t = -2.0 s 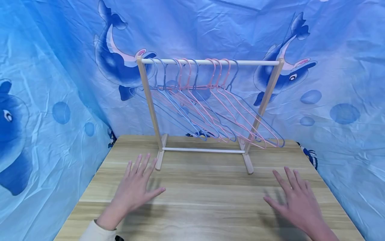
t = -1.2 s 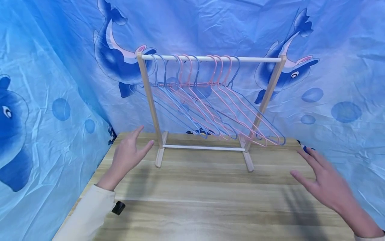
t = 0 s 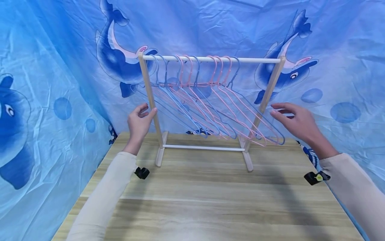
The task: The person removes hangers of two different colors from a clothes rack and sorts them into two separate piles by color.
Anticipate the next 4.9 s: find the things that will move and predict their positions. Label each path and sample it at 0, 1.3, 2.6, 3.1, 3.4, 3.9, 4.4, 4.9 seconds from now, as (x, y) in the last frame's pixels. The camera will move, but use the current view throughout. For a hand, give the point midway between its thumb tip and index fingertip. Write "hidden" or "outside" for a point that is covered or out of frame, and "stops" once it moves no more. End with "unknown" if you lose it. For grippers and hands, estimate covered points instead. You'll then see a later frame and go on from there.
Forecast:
blue wire hanger: (238, 102) (238, 102) (239, 103) (244, 98) (251, 98) (268, 101) (281, 110) (291, 124)
right hand: (271, 109) (253, 107) (253, 103) (262, 97) (271, 94) (292, 97) (309, 109) (323, 126)

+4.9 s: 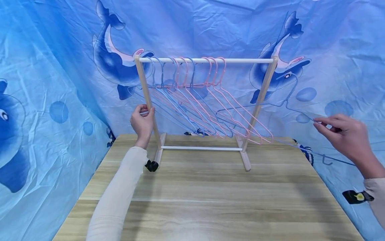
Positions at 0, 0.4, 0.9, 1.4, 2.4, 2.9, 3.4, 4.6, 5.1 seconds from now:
blue wire hanger: (285, 123) (289, 138) (287, 156) (285, 176) (280, 186) (275, 186) (272, 187) stops
right hand: (316, 123) (322, 140) (322, 159) (321, 179) (308, 182) (301, 184) (297, 186) (293, 180) (295, 150)

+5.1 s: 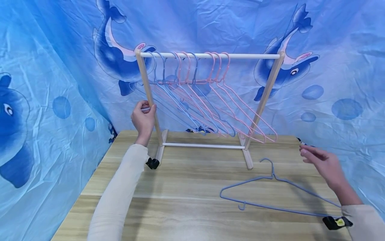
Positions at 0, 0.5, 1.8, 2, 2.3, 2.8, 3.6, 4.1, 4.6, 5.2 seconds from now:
pink wire hanger: (229, 99) (229, 99) (229, 99) (228, 99) (228, 99) (230, 97) (254, 93) (263, 103) (264, 116) (266, 129)
right hand: (300, 150) (287, 114) (237, 97) (236, 97) (236, 97) (238, 93) (265, 89) (280, 100) (280, 115) (282, 130)

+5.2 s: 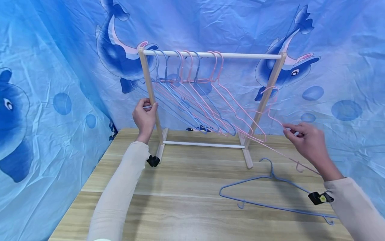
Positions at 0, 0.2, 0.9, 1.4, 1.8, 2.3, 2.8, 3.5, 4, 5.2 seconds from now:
pink wire hanger: (266, 129) (265, 138) (240, 156) (211, 164) (189, 170) (174, 176) (168, 177) (165, 180) stops
right hand: (282, 129) (281, 138) (256, 157) (226, 165) (204, 169) (186, 173) (178, 176) (176, 179) (174, 181) (192, 173)

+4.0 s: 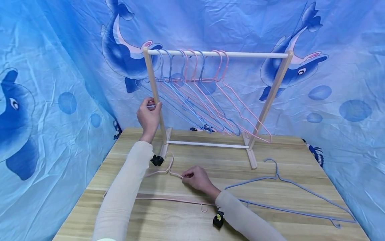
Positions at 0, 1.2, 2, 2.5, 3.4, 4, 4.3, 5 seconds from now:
pink wire hanger: (227, 97) (227, 97) (227, 97) (227, 97) (227, 97) (227, 97) (229, 97) (243, 89)
right hand: (178, 181) (196, 173) (241, 148) (252, 117) (238, 95) (234, 95) (236, 94) (254, 86)

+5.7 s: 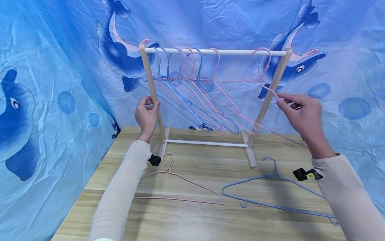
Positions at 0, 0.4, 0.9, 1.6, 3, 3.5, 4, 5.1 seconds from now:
pink wire hanger: (260, 100) (262, 110) (258, 124) (239, 150) (176, 173) (172, 177) (170, 179) (169, 184)
right hand: (277, 97) (279, 106) (275, 119) (255, 145) (188, 167) (181, 170) (181, 172) (182, 174)

